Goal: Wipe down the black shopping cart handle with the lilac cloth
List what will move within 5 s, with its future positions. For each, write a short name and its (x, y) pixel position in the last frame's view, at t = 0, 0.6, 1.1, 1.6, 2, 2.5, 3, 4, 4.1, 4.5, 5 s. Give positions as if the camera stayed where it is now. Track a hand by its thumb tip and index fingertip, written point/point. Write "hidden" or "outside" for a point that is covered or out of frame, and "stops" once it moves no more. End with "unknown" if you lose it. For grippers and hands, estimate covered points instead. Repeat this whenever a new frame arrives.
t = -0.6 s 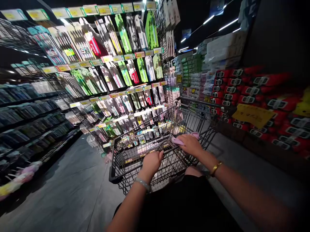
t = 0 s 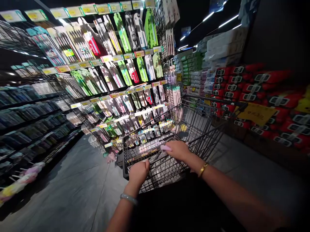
lilac cloth: (170, 148) (180, 150) (190, 144) (179, 155) (167, 160) (163, 161) (162, 161) (164, 157) (164, 155) (166, 158) (164, 159)
black wire shopping cart: (172, 146) (185, 142) (186, 140) (182, 141) (181, 142) (176, 142) (175, 141) (179, 138) stops
left hand: (148, 160)/(145, 170) (165, 161)/(162, 166) (163, 162)/(160, 170) (156, 164)/(153, 173) (152, 163)/(151, 171) (148, 163)/(148, 171) (150, 160)/(148, 152) (165, 156)/(162, 157) (163, 154)/(160, 152) (168, 164)/(166, 158) (163, 161)/(162, 153)
right hand: (167, 150)/(170, 150) (173, 153)/(177, 152) (183, 148)/(186, 147) (177, 164)/(169, 159) (167, 167)/(159, 164) (156, 172)/(152, 165) (164, 166)/(156, 158) (170, 146)/(172, 148) stops

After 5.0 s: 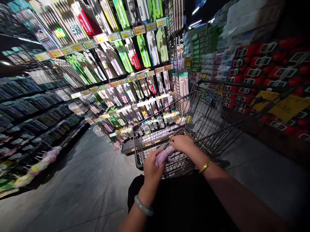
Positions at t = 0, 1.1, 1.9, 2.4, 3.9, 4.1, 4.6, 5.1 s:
lilac cloth: (164, 156) (174, 152) (145, 164) (139, 159) (136, 137) (139, 152) (138, 150) (135, 161)
black wire shopping cart: (183, 133) (183, 128) (173, 131) (170, 131) stops
left hand: (163, 158)/(163, 149) (171, 155)/(173, 145) (139, 168)/(140, 159) (136, 161)/(139, 153) (140, 145)/(139, 143) (136, 154)/(139, 150) (136, 157)/(138, 146) (133, 170)/(131, 157)
right hand: (171, 142)/(174, 143) (172, 141)/(175, 144) (163, 144)/(167, 148) (147, 157)/(154, 159) (148, 156)/(154, 159) stops

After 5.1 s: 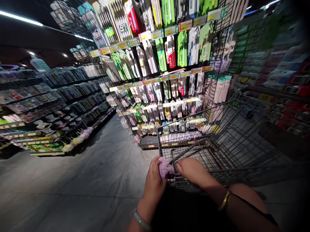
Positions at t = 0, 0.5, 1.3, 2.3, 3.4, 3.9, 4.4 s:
lilac cloth: (166, 168) (175, 170) (183, 163) (181, 163) (192, 155) (209, 154) (198, 155)
black wire shopping cart: (206, 146) (204, 147) (206, 150) (205, 147) (206, 144) (202, 141) (201, 140)
left hand: (162, 177)/(163, 164) (171, 179)/(175, 164) (173, 165)/(174, 156) (176, 158)/(174, 164) (167, 149)/(164, 156) (162, 147)/(159, 154) (178, 149)/(172, 154)
right hand: (178, 164)/(182, 169) (179, 167)/(182, 171) (182, 170)/(176, 162) (186, 170)/(178, 160) (196, 160)/(190, 154) (212, 160)/(207, 153) (201, 164)/(197, 155)

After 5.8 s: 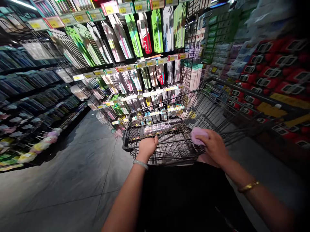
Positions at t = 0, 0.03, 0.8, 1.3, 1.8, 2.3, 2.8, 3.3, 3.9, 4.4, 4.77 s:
lilac cloth: (199, 136) (203, 135) (191, 135) (172, 137) (176, 140) (171, 148) (172, 150) (182, 152) (191, 141) (198, 143) (209, 138)
black wire shopping cart: (175, 126) (175, 126) (172, 128) (164, 130) (162, 130) (160, 129) (159, 127) (161, 127) (162, 126) (164, 130) (163, 130)
left hand: (157, 137)/(153, 145) (156, 136)/(153, 144) (148, 138)/(145, 145) (161, 133)/(157, 140) (166, 133)/(159, 142) (165, 134)/(159, 142) (165, 134)/(159, 143) (165, 134)/(159, 143) (165, 133)/(160, 141) (188, 138)/(176, 140) (185, 138)/(173, 141)
right hand: (202, 142)/(193, 137) (206, 141)/(197, 135) (198, 140)/(189, 134) (181, 140)/(172, 137) (180, 146)/(174, 146) (172, 153)/(167, 153) (175, 154)/(171, 155) (185, 153)/(181, 154) (195, 149)/(188, 146) (202, 150)/(196, 147) (213, 146)/(206, 142)

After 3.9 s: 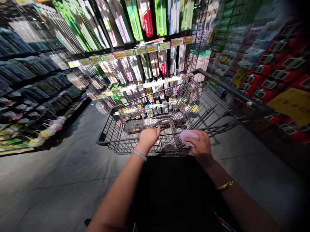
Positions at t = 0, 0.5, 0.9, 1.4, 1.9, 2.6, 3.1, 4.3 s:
lilac cloth: (189, 138) (195, 140) (209, 136) (209, 136) (218, 134) (237, 132) (226, 128) (173, 121)
black wire shopping cart: (160, 121) (161, 125) (161, 125) (157, 126) (153, 126) (150, 126) (149, 128) (140, 135)
left hand: (162, 128)/(156, 135) (185, 134)/(173, 136) (182, 135)/(170, 137) (175, 135)/(165, 138) (166, 138)/(157, 140) (171, 137)/(168, 138) (194, 149)/(179, 148) (185, 146)/(174, 148)
right hand: (192, 146)/(185, 143) (200, 147)/(193, 144) (211, 144)/(205, 140) (217, 142)/(210, 138) unknown

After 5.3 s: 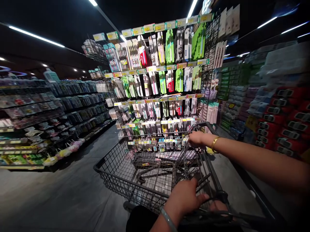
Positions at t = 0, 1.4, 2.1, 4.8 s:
lilac cloth: (192, 143) (204, 144) (231, 202) outside
black wire shopping cart: (162, 172) (165, 169) (165, 165) (185, 169)
left hand: (209, 199)/(197, 188) (208, 197)/(201, 186) (207, 195)/(201, 182) outside/(212, 226)
right hand: (195, 148)/(195, 149) (207, 145)/(204, 140) (244, 203)/(240, 210) outside

